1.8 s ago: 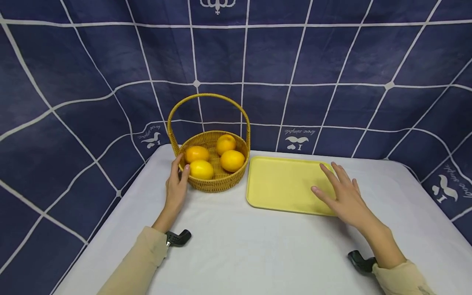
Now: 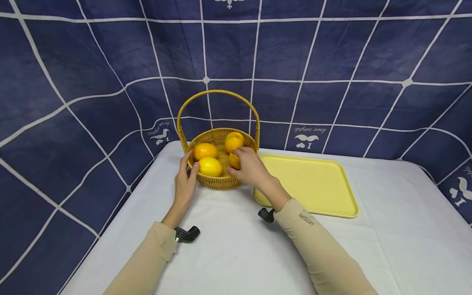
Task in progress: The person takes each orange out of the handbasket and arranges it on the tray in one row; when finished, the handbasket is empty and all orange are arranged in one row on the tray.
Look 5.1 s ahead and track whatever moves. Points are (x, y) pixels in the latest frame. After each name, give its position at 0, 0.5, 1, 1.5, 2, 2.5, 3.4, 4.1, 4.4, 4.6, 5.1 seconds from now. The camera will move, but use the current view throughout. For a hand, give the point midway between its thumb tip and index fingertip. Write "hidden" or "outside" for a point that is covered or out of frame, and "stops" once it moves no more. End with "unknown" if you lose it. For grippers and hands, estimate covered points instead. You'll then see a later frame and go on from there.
orange: (238, 160) (238, 158) (235, 160) (232, 157) (252, 154) (271, 157) (267, 167) stops
right hand: (226, 161) (228, 159) (227, 160) (226, 154) (247, 151) (270, 150) (271, 154) (259, 149) (251, 152) (245, 154) (218, 158)

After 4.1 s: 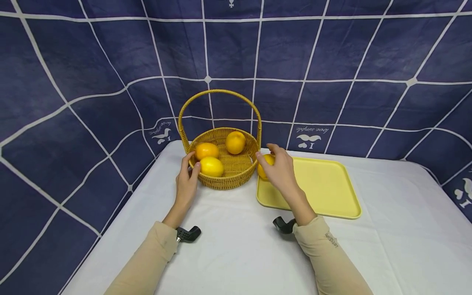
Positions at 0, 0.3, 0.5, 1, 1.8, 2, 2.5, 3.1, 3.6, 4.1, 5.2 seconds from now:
yellowish orange: (212, 167) (212, 167) (212, 167) (212, 167) (211, 166) (211, 165) (215, 159) (253, 154) (287, 153) (294, 166) (292, 169)
right hand: (260, 149) (252, 152) (246, 154) (219, 158) (204, 164) (205, 165) (209, 157) (249, 149) (287, 146) (294, 158) (293, 150)

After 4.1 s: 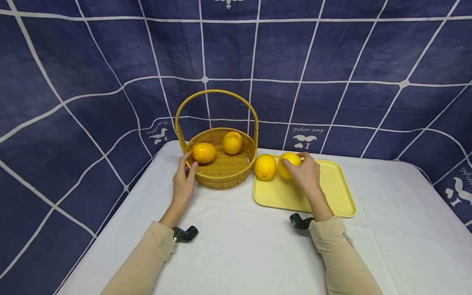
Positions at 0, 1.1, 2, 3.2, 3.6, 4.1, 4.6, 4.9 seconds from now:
darker orange: (204, 152) (204, 152) (204, 152) (204, 153) (204, 152) (207, 158) (221, 152) (241, 156)
right hand: (290, 158) (289, 150) (254, 153) (205, 150) (198, 152) (202, 157) (214, 152) (236, 155)

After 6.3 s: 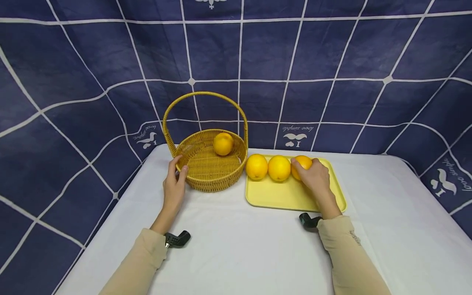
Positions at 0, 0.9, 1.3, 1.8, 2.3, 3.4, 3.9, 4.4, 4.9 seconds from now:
right hand: (302, 163) (303, 145) (286, 146) (266, 154) (255, 158) (219, 137) (215, 140) (213, 145) (212, 144)

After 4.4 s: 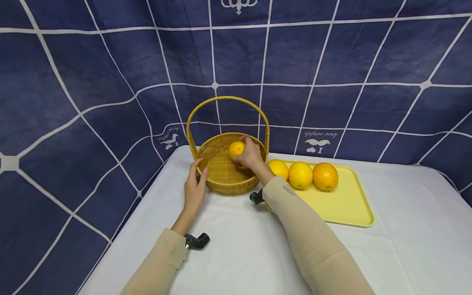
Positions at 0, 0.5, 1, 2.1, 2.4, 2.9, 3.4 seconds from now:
orange: (237, 151) (238, 150) (254, 155) (338, 162) (353, 163) (353, 178) (353, 179)
right hand: (233, 149) (233, 148) (249, 151) (341, 154) (356, 155) (356, 172) (355, 172)

